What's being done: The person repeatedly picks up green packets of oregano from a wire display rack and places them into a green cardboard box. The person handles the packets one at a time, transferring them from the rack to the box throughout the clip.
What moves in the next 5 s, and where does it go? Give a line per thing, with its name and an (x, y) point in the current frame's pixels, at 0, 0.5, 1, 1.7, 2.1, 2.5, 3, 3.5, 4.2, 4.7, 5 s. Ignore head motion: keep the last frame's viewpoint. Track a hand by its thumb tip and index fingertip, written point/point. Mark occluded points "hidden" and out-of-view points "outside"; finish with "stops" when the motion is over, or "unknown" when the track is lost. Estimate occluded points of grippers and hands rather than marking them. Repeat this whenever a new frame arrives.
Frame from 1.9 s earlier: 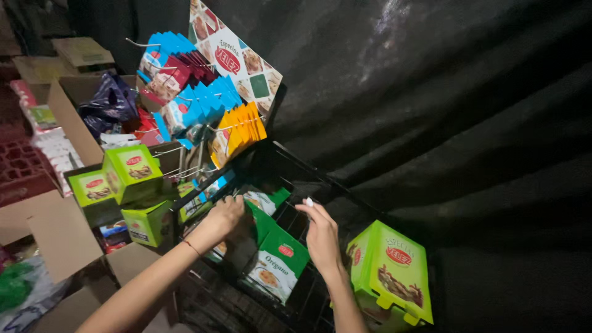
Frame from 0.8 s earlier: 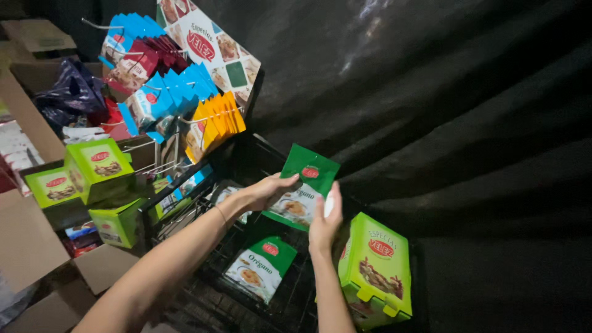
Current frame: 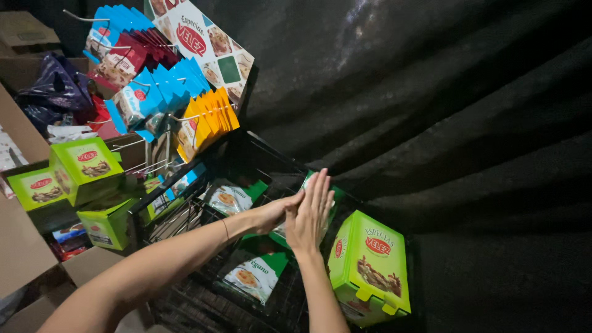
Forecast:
green oregano packet: (305, 211) (314, 204) (299, 190) (296, 179) (293, 192) (305, 172) (296, 175) (307, 182) (312, 200) (303, 186) (317, 187)
white tissue: (307, 192) (294, 183) (308, 187) (317, 191) (311, 203) (305, 215) (320, 206) (324, 198) (330, 184) (301, 187) (320, 201)
left hand: (314, 190)/(325, 200) (312, 191)/(319, 186) (298, 175)/(310, 190) (288, 162)/(303, 175) (290, 171)/(307, 163) (297, 170)/(284, 146) (296, 167)/(298, 174) (297, 169)/(308, 180) (310, 190)/(306, 202) (304, 170)/(314, 181) (312, 203)/(319, 176)
right hand: (286, 211)/(317, 178) (273, 219)/(300, 180) (279, 208)/(318, 183) (286, 204)/(328, 189) (269, 209)/(304, 201) (303, 201)/(321, 193) (318, 201)/(326, 194) (283, 208)/(290, 187) (305, 203)/(340, 181) (271, 217)/(305, 189) (297, 204)/(298, 214)

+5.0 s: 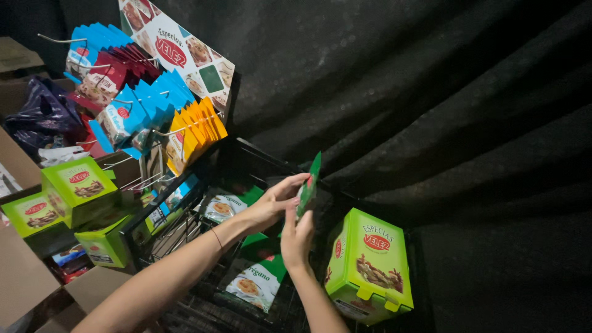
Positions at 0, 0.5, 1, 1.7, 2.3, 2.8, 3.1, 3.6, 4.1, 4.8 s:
green oregano packet: (309, 190) (331, 193) (474, 258) (406, 270) (376, 258) hidden hidden hidden hidden hidden
green oregano packet: (231, 205) (231, 205) (231, 205) (231, 205) (231, 205) (231, 205) (231, 205) (236, 205) (263, 183) (294, 184)
lime green Especias Velez cardboard box: (368, 266) (368, 266) (370, 270) (371, 280) (366, 276) (373, 266) (374, 271) stops
white tissue: (312, 204) (348, 227) (519, 310) (437, 264) (400, 238) (340, 262) (304, 211) (286, 209) (291, 212) (285, 201)
left hand: (305, 206)/(310, 178) (302, 199)/(308, 197) (341, 267)/(358, 263) (363, 228)/(375, 209) (365, 232)/(379, 216) (352, 219)/(358, 235) (268, 193)/(269, 183) (225, 191)/(223, 191) (268, 191)/(259, 182) (274, 160)/(307, 179)
right hand: (291, 209)/(293, 218) (331, 217)/(336, 221) (497, 292)/(510, 294) (426, 273)/(415, 257) (387, 257)/(382, 251) (355, 296)/(328, 261) (320, 249)/(298, 218) (293, 214)/(292, 212) (301, 213)/(301, 200) (252, 234)/(266, 195)

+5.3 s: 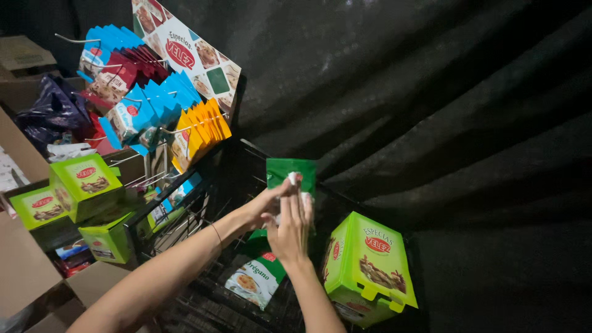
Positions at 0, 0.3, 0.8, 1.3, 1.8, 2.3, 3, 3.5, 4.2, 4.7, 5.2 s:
green oregano packet: (290, 192) (292, 198) (291, 205) (283, 191) (290, 185) (285, 182) (316, 208) (301, 201) (307, 206) (390, 267) (490, 315)
lime green Especias Velez cardboard box: (368, 269) (368, 269) (368, 269) (368, 269) (368, 269) (368, 269) (368, 269) (368, 269) (368, 269) (368, 269) (372, 286)
white tissue: (295, 185) (258, 192) (324, 185) (288, 186) (308, 211) (330, 208) (302, 177) (336, 191) (375, 253) (409, 307) outside
left hand: (301, 184)/(307, 187) (269, 170)/(298, 187) (299, 189)/(305, 201) (264, 162)/(296, 173) (283, 167)/(277, 150) (283, 173)/(286, 173) (302, 185)/(320, 194) (305, 192)/(308, 184) (292, 196)/(305, 185) (340, 234)/(357, 237) (362, 266)/(384, 253)
right hand: (259, 222)/(283, 188) (238, 249)/(251, 200) (285, 209)/(322, 187) (247, 222)/(284, 186) (296, 206)/(305, 197) (325, 208)/(330, 206) (267, 221)/(296, 184) (297, 204)/(333, 193) (350, 213)/(344, 197) (403, 287)/(414, 283) outside

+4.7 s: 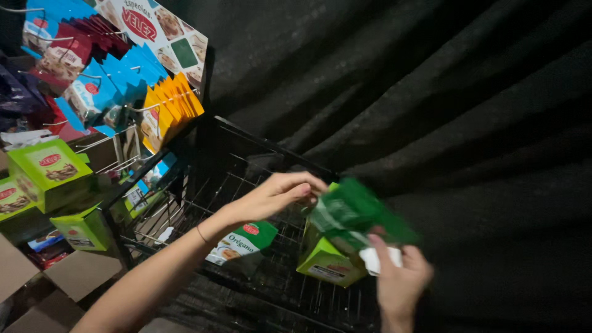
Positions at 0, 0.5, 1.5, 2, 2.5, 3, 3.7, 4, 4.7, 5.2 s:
green oregano packet: (361, 224) (449, 259) (355, 230) hidden hidden hidden hidden hidden hidden hidden
green oregano packet: (240, 246) (240, 246) (240, 246) (240, 246) (240, 246) (233, 243) (217, 175) (212, 164) (217, 165) (201, 142)
lime green Especias Velez cardboard box: (333, 246) (345, 242) (343, 242) (346, 235) (307, 219) (299, 205) stops
white tissue: (379, 259) (440, 291) (378, 270) (340, 258) (319, 230) (334, 242) (253, 179) (243, 143) (224, 147) (201, 158)
left hand: (312, 195)/(329, 198) (337, 227)/(357, 214) (343, 219)/(351, 177) (336, 231)/(338, 200) (304, 209)/(296, 187) (246, 220)/(227, 205) (223, 157)/(221, 162) (225, 141)/(232, 136) (219, 142)/(240, 141) (184, 126)/(206, 116)
right hand: (373, 242)/(384, 238) (458, 283)/(483, 281) (381, 247)/(360, 224) (353, 280)/(330, 274) (336, 246)/(317, 238) (319, 253)/(334, 229) (262, 209)/(251, 191) (232, 170)/(240, 149) (211, 180)/(220, 157) (176, 199)/(201, 159)

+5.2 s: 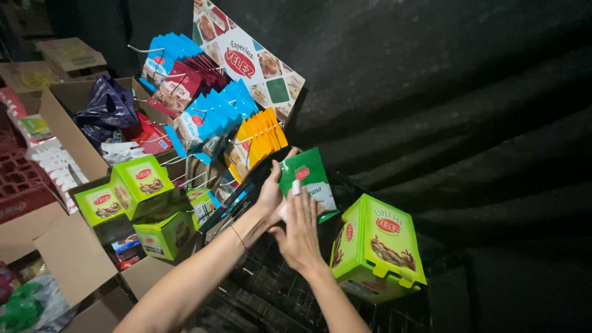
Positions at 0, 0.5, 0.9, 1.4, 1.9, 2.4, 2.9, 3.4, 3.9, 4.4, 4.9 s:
green oregano packet: (307, 187) (308, 187) (325, 184) (301, 177) (314, 182) (337, 200) (323, 194) (310, 177) (332, 193) outside outside
white tissue: (292, 196) (343, 205) (350, 220) (299, 203) (327, 195) (329, 183) (344, 189) (314, 220) (417, 328) outside outside
left hand: (279, 163)/(296, 153) (275, 163)/(297, 154) (304, 166)/(310, 172) (280, 163)/(317, 177) (301, 160)/(330, 182) (322, 192)/(334, 214) (321, 187)/(331, 203) (294, 172)/(319, 178) (322, 195)/(325, 198) outside (390, 291)/(405, 270)
right hand: (267, 235)/(290, 196) (323, 205)/(345, 200) (339, 204)/(336, 216) (284, 223)/(296, 195) (310, 215)/(330, 190) (304, 228)/(324, 188) (327, 210)/(344, 188) (314, 247)/(311, 225) outside/(418, 318) outside/(400, 316) outside

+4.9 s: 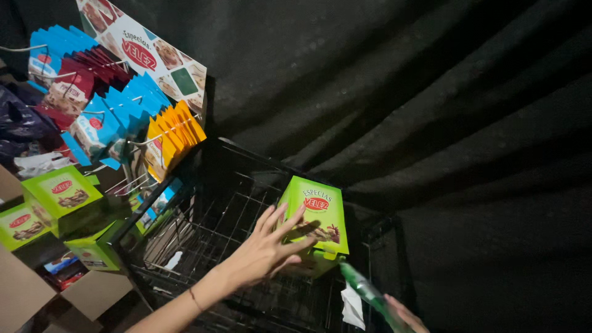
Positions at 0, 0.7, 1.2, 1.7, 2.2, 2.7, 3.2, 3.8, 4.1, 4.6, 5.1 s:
green oregano packet: (375, 298) (320, 235) hidden hidden hidden hidden hidden (233, 194) (233, 194) (237, 193) (233, 185)
lime green Especias Velez cardboard box: (311, 225) (309, 238) (311, 227) (316, 226) (267, 213) (236, 210) (232, 208) (223, 206) (223, 209) (222, 210) (216, 211)
left hand: (302, 265)/(315, 244) (328, 193)/(332, 193) (307, 250)/(324, 234) (303, 263)/(284, 218) (249, 267)/(225, 215) (205, 260)/(184, 209) (194, 245)/(191, 203) (199, 249)/(192, 212) (194, 246)/(194, 213) (213, 221)/(220, 206) (222, 173)/(223, 174)
right hand: (396, 316)/(382, 301) (334, 236)/(332, 239) (346, 248)/(343, 220) (356, 255)/(337, 249) (304, 251)/(299, 241) (285, 248)/(283, 252) (268, 257)/(270, 248) (262, 182)/(265, 161) (246, 176)/(254, 151) (261, 172)/(258, 158) (298, 172)/(272, 158)

